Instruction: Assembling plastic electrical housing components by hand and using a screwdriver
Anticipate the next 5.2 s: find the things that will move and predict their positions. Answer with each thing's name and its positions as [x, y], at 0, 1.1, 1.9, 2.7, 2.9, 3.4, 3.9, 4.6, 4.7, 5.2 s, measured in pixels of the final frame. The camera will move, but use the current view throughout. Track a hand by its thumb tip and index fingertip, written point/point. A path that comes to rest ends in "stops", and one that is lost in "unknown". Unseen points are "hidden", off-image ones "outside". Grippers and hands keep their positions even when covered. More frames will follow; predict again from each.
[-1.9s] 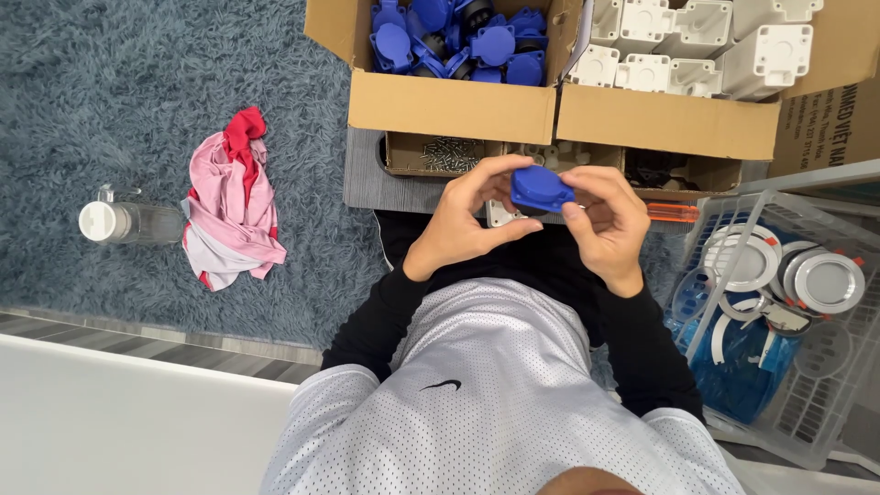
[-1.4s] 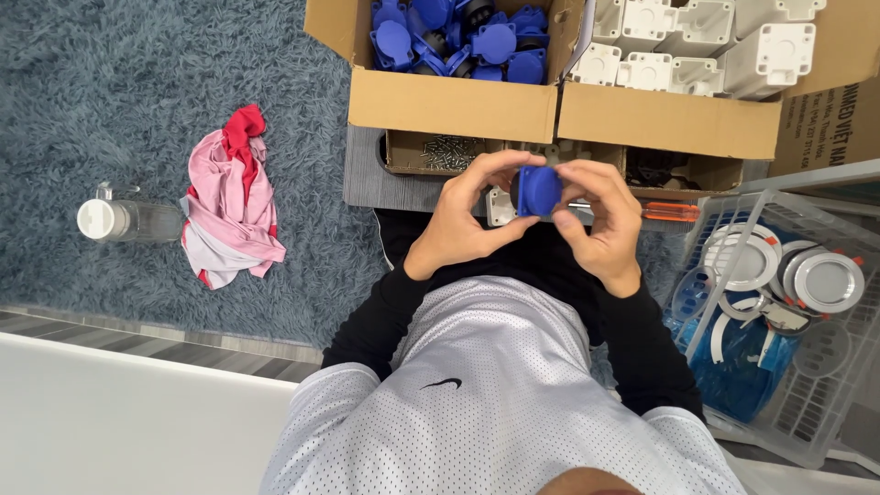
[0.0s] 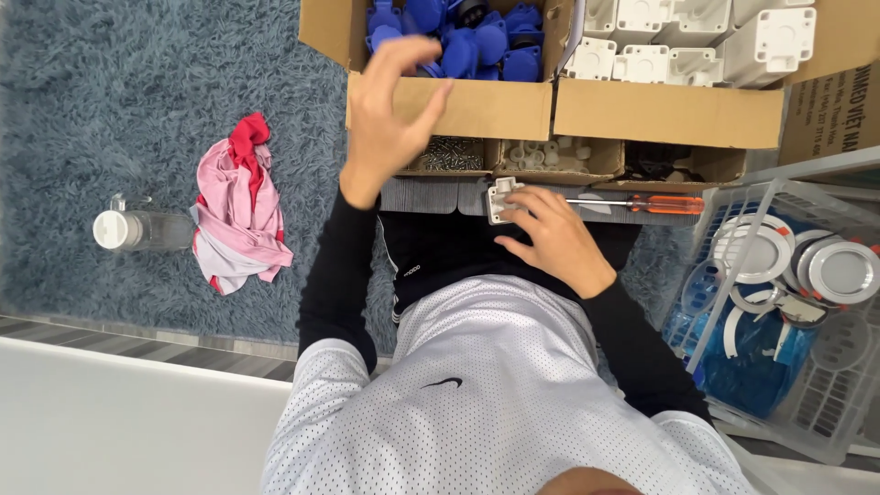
white plastic housing box: [503, 201] [526, 194] [545, 210] [542, 220] [513, 211] [514, 222] [516, 231] [543, 251] stops
small flat white scraper piece: hidden hidden hidden hidden [595, 201] [593, 209] [599, 223] hidden hidden hidden
left hand: [447, 84]/[438, 50] [518, 222]/[505, 148] [536, 243]/[529, 180] [535, 257]/[532, 176] [506, 248]/[503, 171] [509, 252]/[514, 182] [511, 262]/[526, 188] [553, 301]/[547, 211] stops
right hand: [501, 240]/[504, 216] [537, 243]/[563, 194] [536, 236]/[569, 184] [524, 242]/[568, 195] [581, 234]/[605, 211] [600, 231]/[605, 219] [610, 232]/[613, 222] [572, 241]/[576, 237] stops

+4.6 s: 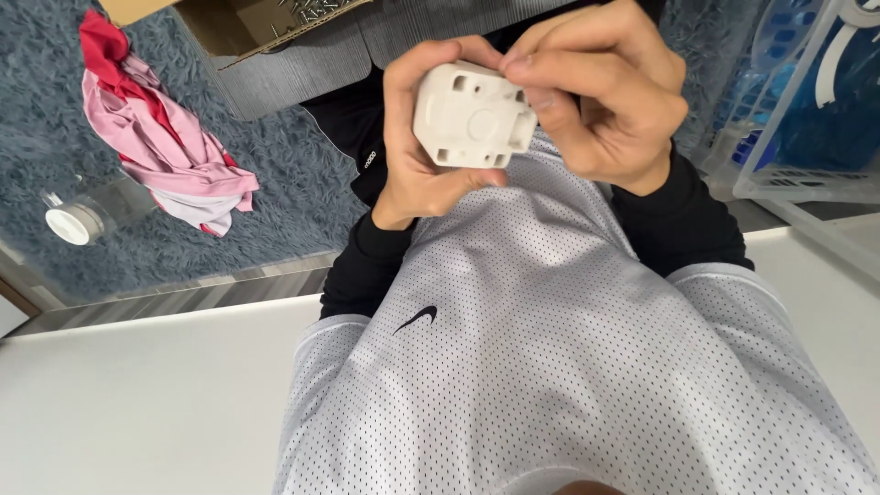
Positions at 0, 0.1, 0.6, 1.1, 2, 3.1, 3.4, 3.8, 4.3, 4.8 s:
white plastic housing box: [474, 117] [473, 118] [475, 117] [473, 130] [470, 129] [463, 136] [459, 132] [466, 131] [467, 132] [478, 134]
left hand: [514, 186]/[449, 50] [516, 188]/[450, 50] [519, 187]/[450, 52] [535, 158]/[438, 114] [544, 126]/[433, 114] [531, 126]/[446, 119] [526, 118]/[441, 115] [527, 115]/[445, 112] [530, 113]/[443, 104] [539, 147]/[435, 115]
right hand: [518, 78]/[520, 72] [517, 80]/[518, 78] [521, 80]/[520, 80] [512, 101]/[524, 100] [504, 87]/[501, 77] [484, 127]/[488, 125] [479, 120]/[482, 117] [482, 104]/[482, 96] [481, 104]/[480, 92] [524, 102]/[527, 86]

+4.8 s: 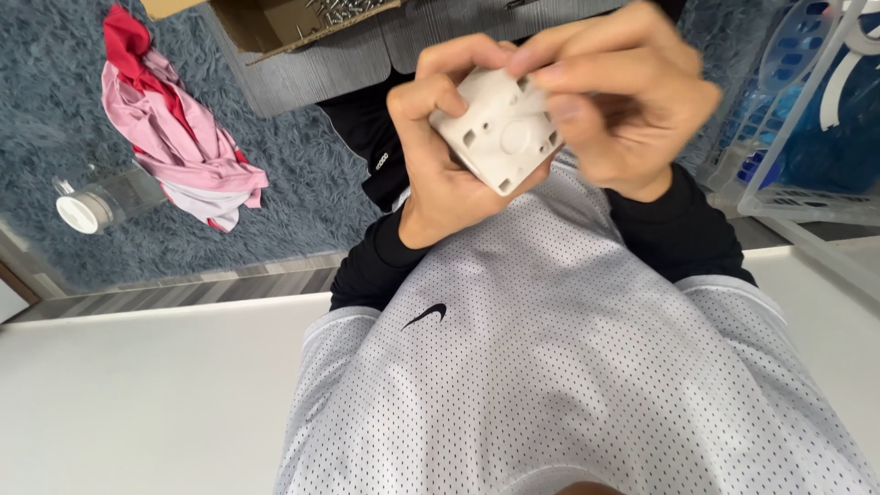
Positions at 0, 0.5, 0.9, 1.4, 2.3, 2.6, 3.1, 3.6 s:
white plastic housing box: [499, 129] [482, 126] [481, 121] [475, 116] [453, 70] [497, 87] outside outside
small flat white scraper piece: hidden hidden hidden [572, 47] hidden hidden [455, 40] [455, 40]
left hand: [558, 145]/[459, 107] [544, 153]/[436, 100] [540, 146]/[434, 98] [498, 172]/[454, 69] [471, 131]/[420, 23] [487, 137]/[475, 72] [418, 99]/[397, 54] [420, 81]/[410, 56]
right hand: [547, 99]/[550, 83] [535, 127]/[546, 130] [532, 127]/[542, 129] [586, 37]/[589, 40] [486, 53]/[475, 38] [521, 120]/[488, 25] [599, 46]/outside outside

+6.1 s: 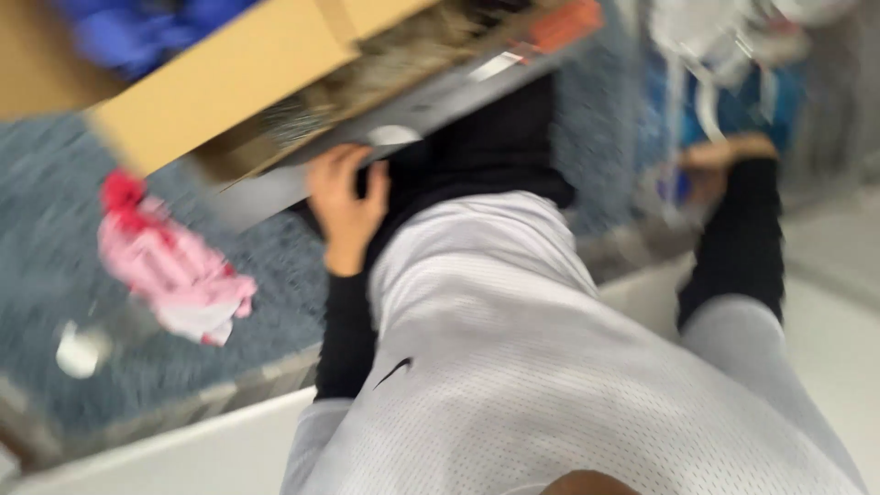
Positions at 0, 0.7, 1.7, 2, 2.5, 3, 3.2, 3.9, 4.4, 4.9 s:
assembled white housing with blue socket: [674, 190] [761, 96] [358, 161] [362, 149] [361, 149] [358, 151] [361, 151] [364, 151] [365, 152] [355, 153]
left hand: [381, 168]/[367, 150] [399, 171]/[386, 137] [358, 173]/[331, 141] [344, 161]/[333, 133] [351, 147]/[341, 139] [362, 150]/[345, 154] [342, 160]/[340, 143] [346, 158]/[345, 142] [354, 162]/[352, 142] [360, 148]/[329, 135]
right hand: [680, 163]/[686, 183] [785, 73]/[765, 65] [371, 173]/[340, 137] [370, 164]/[348, 121] stops

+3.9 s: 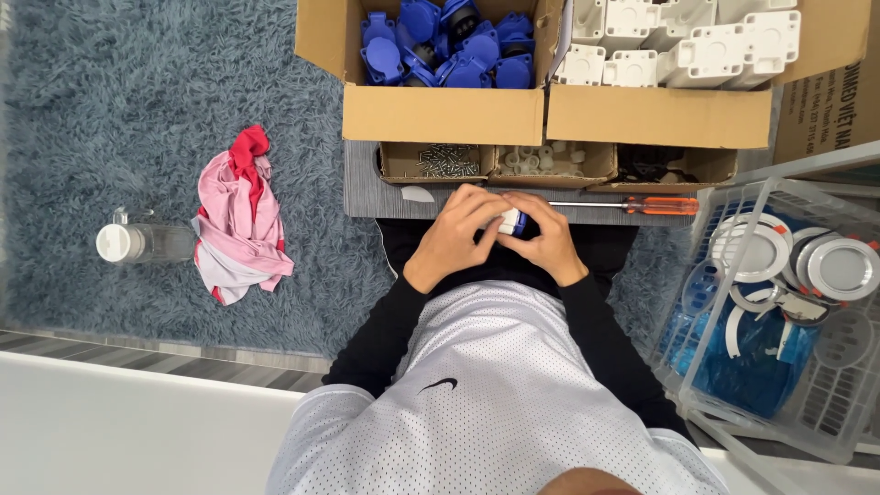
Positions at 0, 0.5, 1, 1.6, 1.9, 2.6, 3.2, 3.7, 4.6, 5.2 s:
left hand: [501, 217]/[514, 206] [506, 222]/[520, 209] [514, 216]/[502, 196] [497, 211]/[490, 213] [484, 200]/[499, 186] [499, 207]/[507, 191] [486, 202]/[502, 201] [486, 203]/[505, 192] [477, 194]/[496, 199] [484, 196]/[498, 185]

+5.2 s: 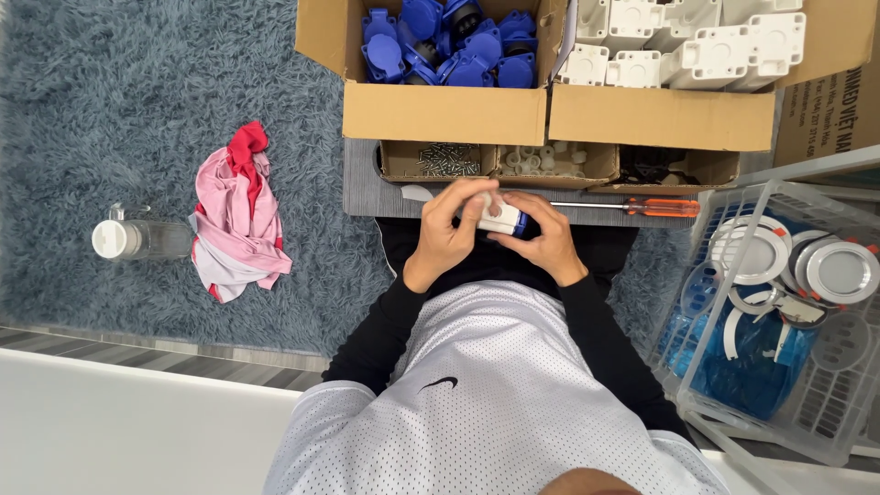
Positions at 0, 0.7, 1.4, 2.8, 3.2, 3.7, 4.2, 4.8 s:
small white threaded plug: [484, 198] [480, 198] [493, 200] [488, 193] [490, 200] [492, 202] [527, 173] hidden
left hand: [486, 195]/[501, 183] [480, 197]/[498, 181] [500, 207]/[492, 204] [496, 195]/[499, 184] [505, 202]/[502, 191] [505, 205]/[491, 202] [529, 182]/[526, 181] [523, 224]/[524, 209]

